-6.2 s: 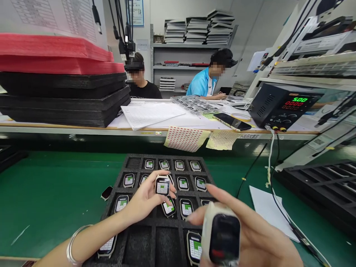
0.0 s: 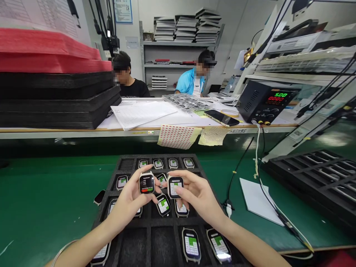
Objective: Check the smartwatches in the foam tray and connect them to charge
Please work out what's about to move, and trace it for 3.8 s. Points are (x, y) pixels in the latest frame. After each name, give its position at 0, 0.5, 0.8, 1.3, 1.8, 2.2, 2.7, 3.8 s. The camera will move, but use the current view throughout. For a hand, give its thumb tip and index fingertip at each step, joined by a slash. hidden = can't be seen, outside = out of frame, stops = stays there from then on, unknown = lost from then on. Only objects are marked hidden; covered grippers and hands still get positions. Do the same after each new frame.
silver smartwatch: (147, 183) (146, 183) (147, 185) (146, 186) (147, 186) (135, 240) (130, 245) (130, 245)
silver smartwatch: (176, 187) (175, 185) (175, 188) (172, 187) (174, 186) (162, 244) stops
silver smartwatch: (101, 253) (101, 253) (101, 253) (101, 253) (101, 253) (95, 249) (88, 244) (157, 197)
left hand: (155, 191)/(153, 165) (158, 191)/(152, 164) (157, 189)/(153, 165) (157, 188)/(155, 167) (158, 199)/(145, 162) (134, 257)/(144, 220) (90, 252)/(90, 238) (156, 206)/(165, 184)
right hand: (174, 186)/(169, 175) (174, 193)/(169, 170) (180, 186)/(171, 173) (175, 199)/(168, 173) (173, 201)/(169, 169) (173, 254)/(152, 227) (165, 230)/(151, 210) (158, 192)/(151, 175)

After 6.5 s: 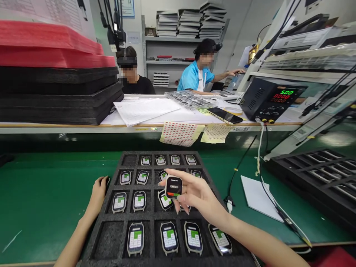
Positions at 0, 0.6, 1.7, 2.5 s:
silver smartwatch: (174, 187) (172, 193) (164, 203) (116, 223)
black foam tray of smartwatches: (165, 205) (165, 205) (165, 205) (158, 198)
smartwatch with dark screen: (106, 182) (106, 182) (103, 183) (92, 184)
left hand: (108, 185)/(109, 177) (108, 186)/(108, 177) (105, 183)/(102, 174) (96, 208)/(103, 195)
right hand: (176, 195)/(167, 169) (172, 202)/(165, 174) (165, 221)/(156, 182) (112, 252)/(108, 206)

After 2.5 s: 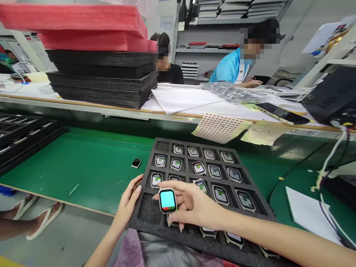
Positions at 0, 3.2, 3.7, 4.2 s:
black foam tray of smartwatches: (199, 190) hidden hidden (113, 134)
right hand: (169, 224)/(157, 184) (148, 179)/(149, 152) (278, 235)/(284, 221) (268, 219)/(260, 210)

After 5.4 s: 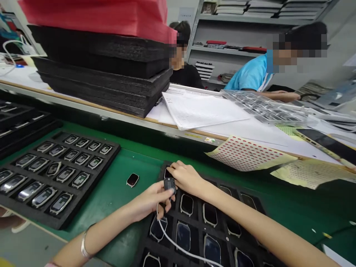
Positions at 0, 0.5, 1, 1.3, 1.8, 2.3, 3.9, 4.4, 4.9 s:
watch charger with white cable: (169, 187) (170, 200) (164, 211) (166, 204) (166, 203) (165, 204) hidden hidden (184, 225)
silver smartwatch: (169, 174) (174, 196) (166, 201) (171, 197) (170, 197) (170, 197) hidden hidden (169, 178)
silver smartwatch: (188, 183) (188, 183) (188, 183) (188, 183) (188, 183) (188, 183) hidden hidden (178, 208)
left hand: (177, 191)/(177, 190) (184, 211)/(181, 197) (179, 211)/(170, 207) (179, 198)/(175, 200) stops
right hand: (172, 178)/(168, 175) (176, 204)/(169, 187) (175, 209)/(169, 192) (175, 203)/(169, 186) (172, 207)/(167, 185) (172, 206)/(167, 187) unknown

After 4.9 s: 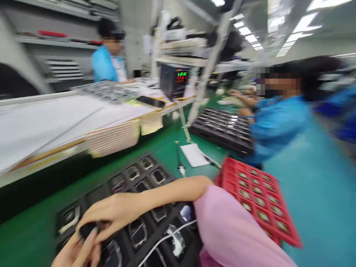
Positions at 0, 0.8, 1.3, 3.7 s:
watch charger with white cable: (89, 245) (77, 240) (77, 241) hidden
pink smartwatch: (117, 183) (117, 183) (117, 183) (117, 190)
left hand: (116, 207)/(119, 207) (88, 221)/(95, 222) (84, 222)/(93, 218) (176, 161)/(171, 158)
right hand: (91, 245)/(80, 237) (87, 239)/(71, 227) (84, 238)/(69, 223) (112, 205)/(109, 188)

